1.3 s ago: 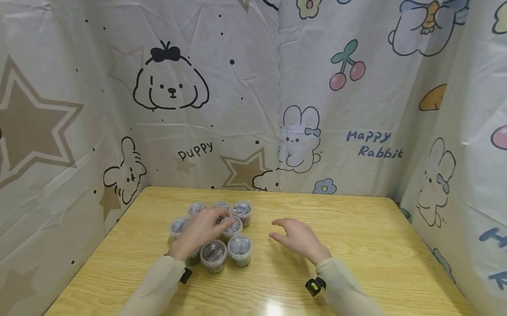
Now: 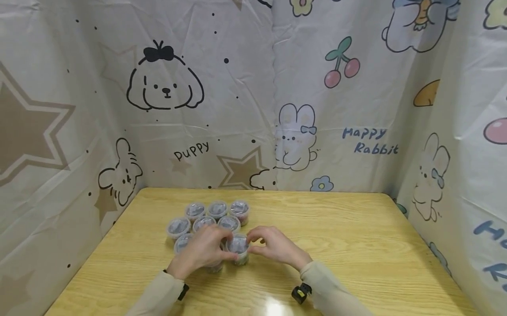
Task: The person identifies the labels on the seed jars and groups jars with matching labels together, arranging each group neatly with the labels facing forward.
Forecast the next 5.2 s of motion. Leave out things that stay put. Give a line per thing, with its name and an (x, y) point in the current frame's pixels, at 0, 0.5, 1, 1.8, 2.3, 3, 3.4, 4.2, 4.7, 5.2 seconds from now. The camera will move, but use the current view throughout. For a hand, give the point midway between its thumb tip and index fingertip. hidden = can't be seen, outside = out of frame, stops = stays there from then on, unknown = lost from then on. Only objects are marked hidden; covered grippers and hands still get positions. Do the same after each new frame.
clear seed jar with teal label: (238, 249) (239, 248) (241, 248) (245, 239) (250, 230) (261, 219) stops
left hand: (235, 250) (236, 250) (236, 251) (241, 242) (248, 226) (258, 212) (260, 211) (258, 207) stops
right hand: (246, 245) (246, 249) (246, 249) (253, 241) (257, 226) (266, 212) (268, 209) stops

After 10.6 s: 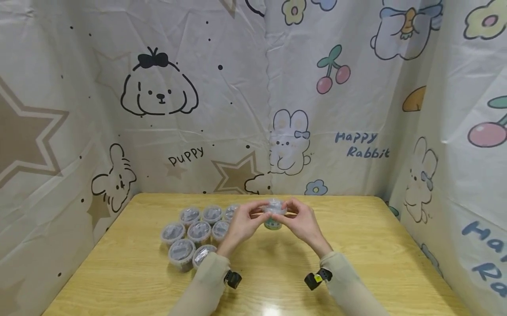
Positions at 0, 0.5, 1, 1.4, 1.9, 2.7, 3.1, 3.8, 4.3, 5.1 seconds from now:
clear seed jar with teal label: (273, 215) (276, 213) (282, 214) (292, 215) (301, 214) (321, 214) (336, 213) (351, 211) (351, 211) (340, 214)
left hand: (271, 206) (273, 205) (275, 208) (275, 213) (276, 219) (278, 227) (277, 235) (277, 246) stops
right hand: (277, 212) (280, 210) (284, 213) (294, 213) (304, 214) (323, 214) (337, 212) (351, 212) (352, 212) (341, 214)

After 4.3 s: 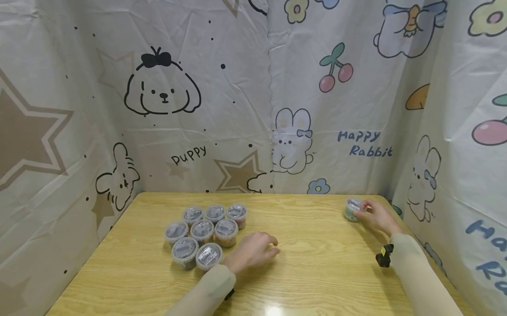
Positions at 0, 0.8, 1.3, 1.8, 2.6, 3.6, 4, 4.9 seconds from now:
clear seed jar with teal label: (354, 210) (342, 212) stops
clear jar with yellow-orange seeds: (226, 233) (226, 233) (226, 233) (226, 233) (226, 233) (226, 233) (227, 232) (251, 221)
left hand: (278, 246) (276, 246) (274, 245) (263, 233) (232, 220) (226, 231) (229, 232) (250, 216)
right hand: (355, 211) (344, 213) (339, 212) (326, 202) (277, 226) (235, 229) (236, 230) (259, 215)

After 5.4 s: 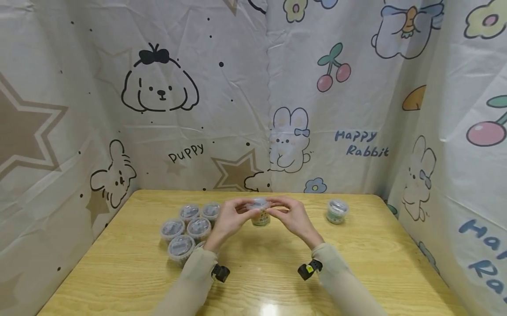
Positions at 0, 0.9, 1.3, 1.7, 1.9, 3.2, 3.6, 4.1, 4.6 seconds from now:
clear jar with yellow-orange seeds: (260, 212) (260, 210) (260, 211) (260, 213) (262, 214) (296, 217) (311, 222) (330, 228) (344, 233)
left hand: (257, 205) (259, 203) (260, 202) (259, 203) (261, 205) (294, 214) (309, 219) (325, 225) (332, 227)
right hand: (265, 204) (265, 203) (265, 204) (265, 203) (266, 205) (302, 218) (319, 223) (336, 229) (350, 233)

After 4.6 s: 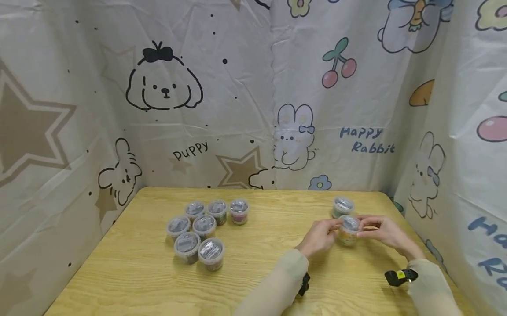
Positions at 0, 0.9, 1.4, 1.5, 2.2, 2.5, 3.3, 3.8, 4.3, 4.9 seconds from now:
left hand: (337, 225) (340, 230) (332, 224) (325, 221) (305, 211) (292, 207) (255, 204) (240, 204) (234, 211) (232, 212)
right hand: (355, 231) (360, 232) (361, 219) (360, 214) (325, 210) (301, 213) (271, 219) (259, 217) (247, 208) (245, 211)

